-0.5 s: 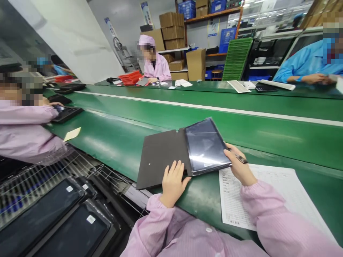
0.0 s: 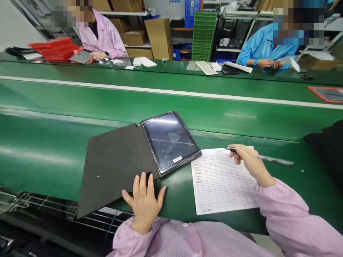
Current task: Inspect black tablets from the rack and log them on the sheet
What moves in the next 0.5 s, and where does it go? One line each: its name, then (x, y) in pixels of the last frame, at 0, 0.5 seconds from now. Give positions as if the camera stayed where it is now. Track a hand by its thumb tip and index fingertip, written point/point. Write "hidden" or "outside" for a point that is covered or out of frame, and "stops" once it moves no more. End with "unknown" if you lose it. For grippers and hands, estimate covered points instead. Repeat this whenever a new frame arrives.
clear pen with black grip: (260, 156) (252, 169)
left hand: (160, 183)/(149, 171) (167, 185)/(153, 174)
right hand: (235, 145)/(229, 147) (224, 159)/(223, 162)

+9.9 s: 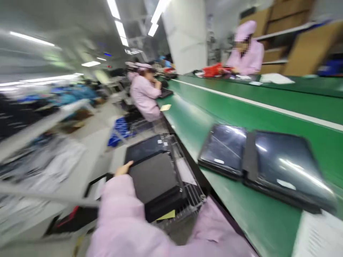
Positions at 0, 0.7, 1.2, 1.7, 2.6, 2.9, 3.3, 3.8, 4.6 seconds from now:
black tablet with white label: (146, 148) hidden hidden (301, 242) (328, 248) (328, 238) (226, 145) (229, 145) (229, 146)

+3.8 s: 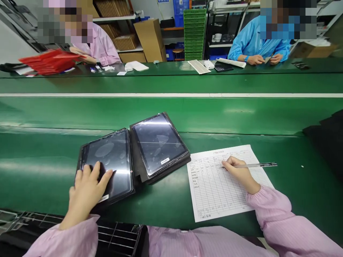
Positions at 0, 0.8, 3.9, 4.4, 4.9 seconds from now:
black tablet with white label: (106, 166) (106, 166) (88, 186) outside hidden
clear pen with black grip: (250, 166) (247, 166) hidden hidden (169, 138)
left hand: (102, 165)/(94, 164) (107, 166)/(95, 164) (110, 212)/(90, 197) outside unknown

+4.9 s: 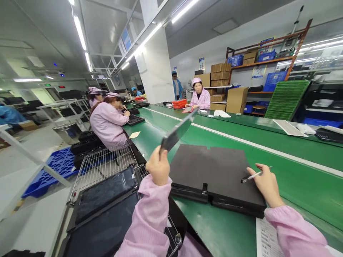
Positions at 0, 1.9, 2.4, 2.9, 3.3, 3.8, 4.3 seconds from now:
black tablet with white label: (178, 131) (235, 170) stops
black tablet with white label: (99, 232) (113, 229) (106, 220) (181, 231) (200, 231) (205, 229) (206, 219)
clear pen with black grip: (255, 175) hidden hidden (225, 236) outside outside outside
notched black foam sheet: (213, 171) (201, 168) stops
left hand: (163, 150)/(163, 146) (74, 249)/outside (60, 232)/(59, 233) (132, 220)/(127, 218) (164, 184)/(164, 180) (174, 181)/(175, 176) (180, 175)/(178, 166)

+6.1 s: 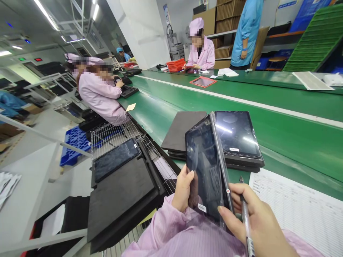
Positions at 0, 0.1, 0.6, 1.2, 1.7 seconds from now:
black tablet with white label: (207, 170) (208, 170) (244, 164) (269, 172) (268, 176)
clear pen with black grip: (246, 218) (247, 218) (300, 240) outside (322, 250)
left hand: (197, 170)/(196, 168) (197, 169)/(197, 167) (227, 157)/(224, 154) (250, 162)/(246, 156) (250, 165)/(248, 161)
right hand: (223, 205)/(223, 194) (223, 204)/(225, 194) (260, 210)/(266, 192) (289, 232)/(293, 201) (284, 227)/(284, 197)

